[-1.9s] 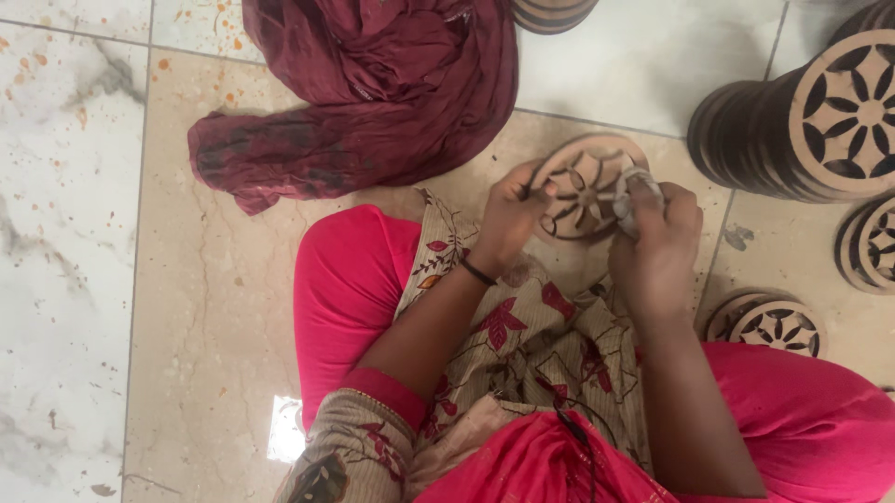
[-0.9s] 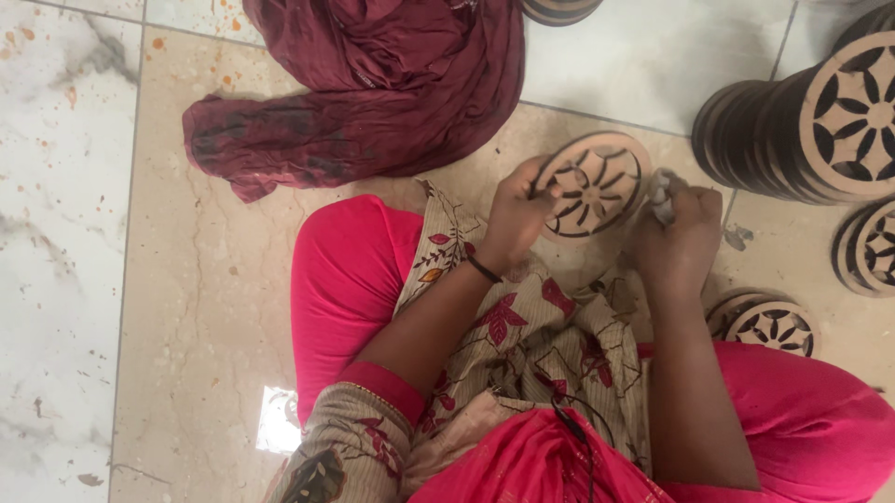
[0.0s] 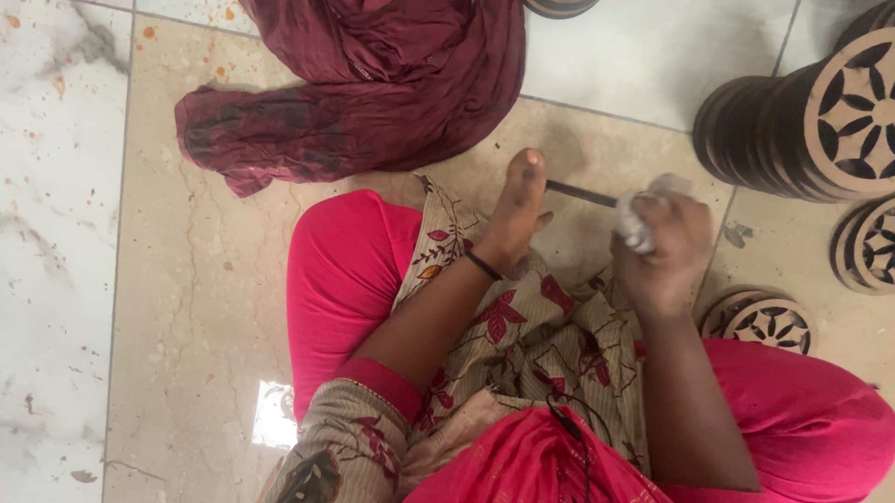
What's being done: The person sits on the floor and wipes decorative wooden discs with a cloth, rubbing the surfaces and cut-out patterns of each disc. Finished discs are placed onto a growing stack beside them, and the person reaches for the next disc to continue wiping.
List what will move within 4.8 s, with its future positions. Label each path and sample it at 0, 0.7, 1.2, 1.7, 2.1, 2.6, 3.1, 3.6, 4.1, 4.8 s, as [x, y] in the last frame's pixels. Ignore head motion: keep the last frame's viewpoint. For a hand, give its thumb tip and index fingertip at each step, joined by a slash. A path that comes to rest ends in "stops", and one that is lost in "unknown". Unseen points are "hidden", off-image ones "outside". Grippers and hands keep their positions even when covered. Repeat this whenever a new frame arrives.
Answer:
grey wiping cloth: [640, 219] [666, 192] [599, 209] [654, 190] [617, 195] [561, 205] [600, 194] hidden hidden [513, 219]
wooden disc with flower cut-outs: [582, 193] [612, 197] [589, 160] [608, 216] [608, 207] [589, 155] [603, 185] outside [868, 117] [874, 121]
left hand: [533, 158]/[523, 152] [579, 221]/[588, 178] [550, 182]/[547, 133] [572, 241]/[601, 196] [565, 226]/[584, 182] [535, 186]/[531, 137] [526, 199]/[537, 147] [671, 111]/[676, 74] [685, 140]/[669, 71] [489, 50]/outside
right hand: [629, 211]/[633, 203] [644, 210]/[679, 172] [613, 224]/[594, 196] [630, 200]/[643, 174] [598, 206]/[597, 191] [560, 224]/[552, 199] [605, 209]/[608, 189] [534, 212]/[538, 197] [512, 211]/[523, 208] [518, 231]/[514, 213]

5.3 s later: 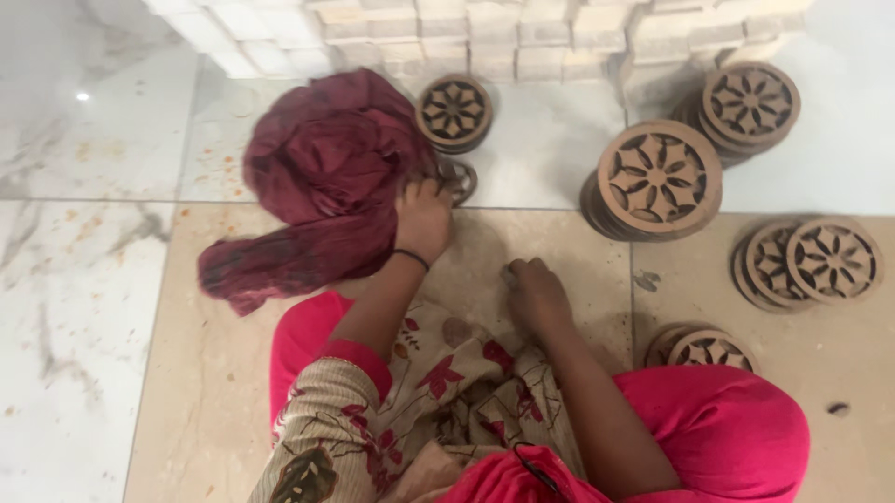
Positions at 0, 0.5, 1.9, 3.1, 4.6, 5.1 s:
grey wiping cloth: [509, 275] [504, 241] [573, 266] [578, 249] [585, 255] [619, 253]
wooden disc with flower cut-outs: [447, 182] [500, 237] [540, 259] [544, 266] [538, 248] [557, 257]
left hand: [443, 208]/[448, 193] [492, 247]/[498, 224] [547, 289]/[547, 258] [551, 303]/[556, 261] [531, 274]/[526, 241] [538, 281]/[537, 253]
right hand: [517, 288]/[511, 267] [499, 268]/[498, 239] [566, 285]/[564, 266] [579, 291]/[572, 247] [583, 270]/[569, 246] [605, 271]/[625, 226]

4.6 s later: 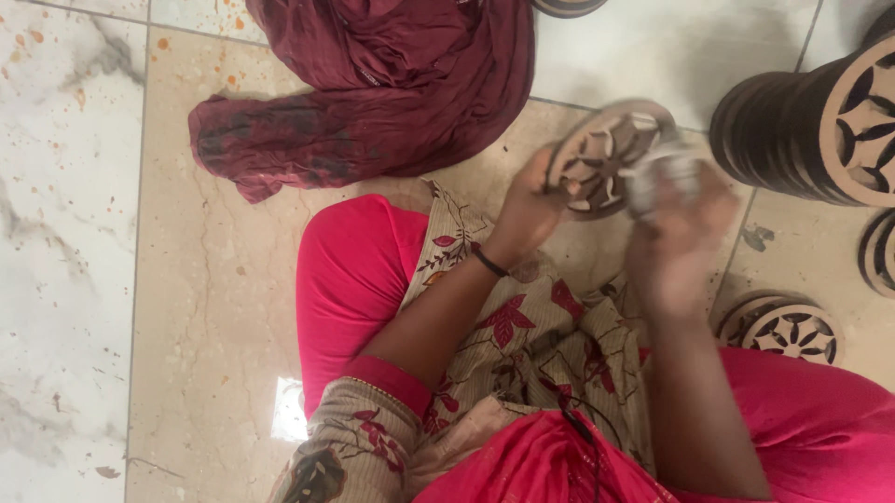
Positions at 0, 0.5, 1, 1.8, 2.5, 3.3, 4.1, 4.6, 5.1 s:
grey wiping cloth: [661, 177] [706, 183] [589, 219] [647, 185] [629, 182] hidden hidden [523, 212] [521, 213]
wooden disc with flower cut-outs: [610, 161] [630, 174] [588, 148] [593, 143] [579, 229] [795, 95] outside stops
left hand: [579, 183]/[584, 142] [587, 193]/[593, 160] [527, 149]/[559, 133] [568, 197]/[565, 148] [592, 237]/[610, 197] [686, 95]/[668, 55] [640, 84]/[619, 60] [510, 42]/outside [498, 29]/outside
right hand: [650, 193]/[649, 164] [679, 201]/[727, 150] [586, 226]/[589, 204] [630, 198]/[647, 173] [609, 218]/[600, 197] [565, 213]/[568, 187] [527, 218]/[537, 201] [531, 230]/[527, 204] [531, 233]/[523, 206]

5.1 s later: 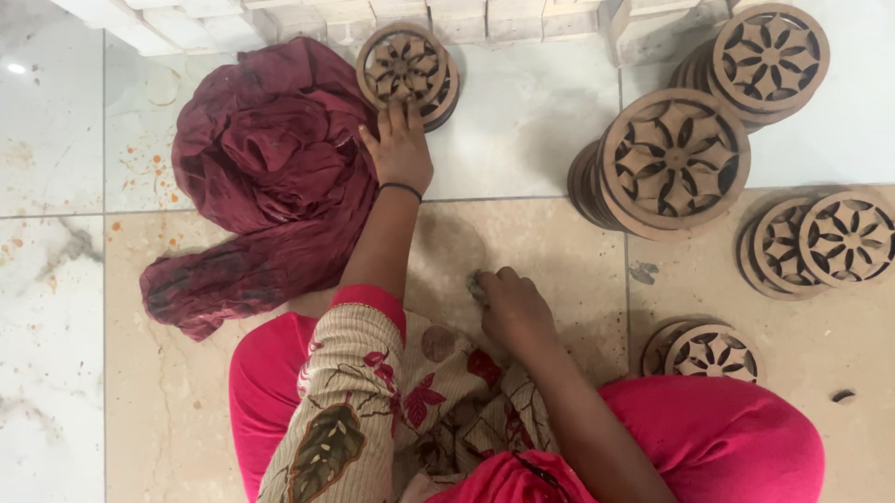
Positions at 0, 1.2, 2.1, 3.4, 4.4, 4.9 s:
grey wiping cloth: [478, 286] [510, 212] [476, 218] [520, 224] [533, 231] [545, 226]
wooden disc with flower cut-outs: [401, 67] [456, 226] [458, 251] [491, 252] [492, 272] [503, 262]
left hand: [423, 138]/[410, 94] [450, 219]/[448, 204] [451, 222]/[453, 218] [486, 228]/[500, 219] [516, 262]/[522, 240] [518, 253]/[520, 234]
right hand: [491, 303]/[478, 280] [502, 232]/[516, 188] [490, 275]/[464, 242] [519, 275]/[500, 240] [540, 268]/[522, 241] [555, 261]/[544, 224]

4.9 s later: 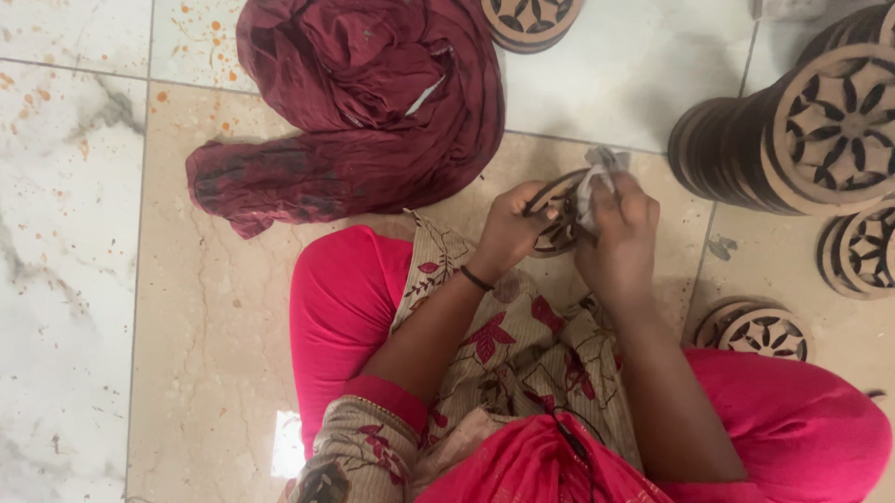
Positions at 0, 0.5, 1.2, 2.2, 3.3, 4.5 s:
grey wiping cloth: [598, 184] [614, 212] [571, 205] [604, 192] [512, 222] [510, 246]
wooden disc with flower cut-outs: [562, 212] [561, 180] [569, 183] [563, 211] [770, 129] [817, 147]
wooden disc with flower cut-outs: [531, 6] [531, 6] [531, 6] [531, 6] [531, 6] [484, 30]
left hand: [555, 209]/[561, 189] [519, 169]/[511, 146] [545, 220]/[545, 155] [547, 238]/[563, 192] [693, 110]/[658, 78] [480, 105]/[484, 76]
right hand: [598, 222]/[600, 182] [601, 214]/[606, 209] [565, 243]/[557, 210] [576, 235]/[567, 208] [513, 246]/[510, 218] [518, 264]/[513, 241]

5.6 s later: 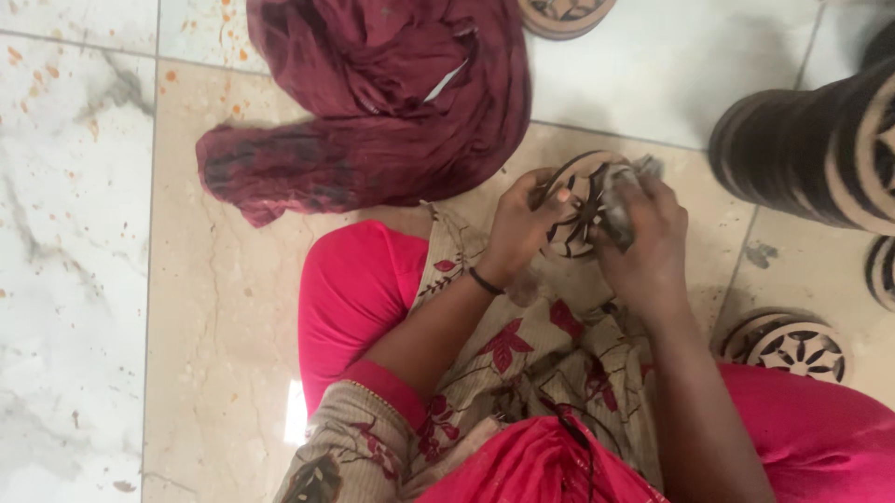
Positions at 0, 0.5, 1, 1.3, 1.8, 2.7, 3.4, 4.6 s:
grey wiping cloth: [624, 198] [630, 204] [615, 207] [626, 202] [630, 201] [646, 199] [651, 198] [601, 179]
wooden disc with flower cut-outs: [583, 205] [582, 164] [581, 167] [609, 186] [609, 188] [606, 183] [604, 182] [566, 223]
left hand: [563, 194]/[562, 185] [552, 157]/[558, 148] [553, 158]/[558, 142] [583, 180]/[587, 166] [579, 185]/[585, 163] [571, 176]/[575, 156] [570, 176]/[574, 157] [580, 213]/[583, 188]
right hand: [601, 235]/[621, 185] [626, 219]/[612, 210] [614, 249]/[600, 216] [609, 241]/[601, 205] [624, 243]/[607, 212] [635, 239]/[635, 197] [629, 235]/[640, 192] [591, 229]/[573, 208]

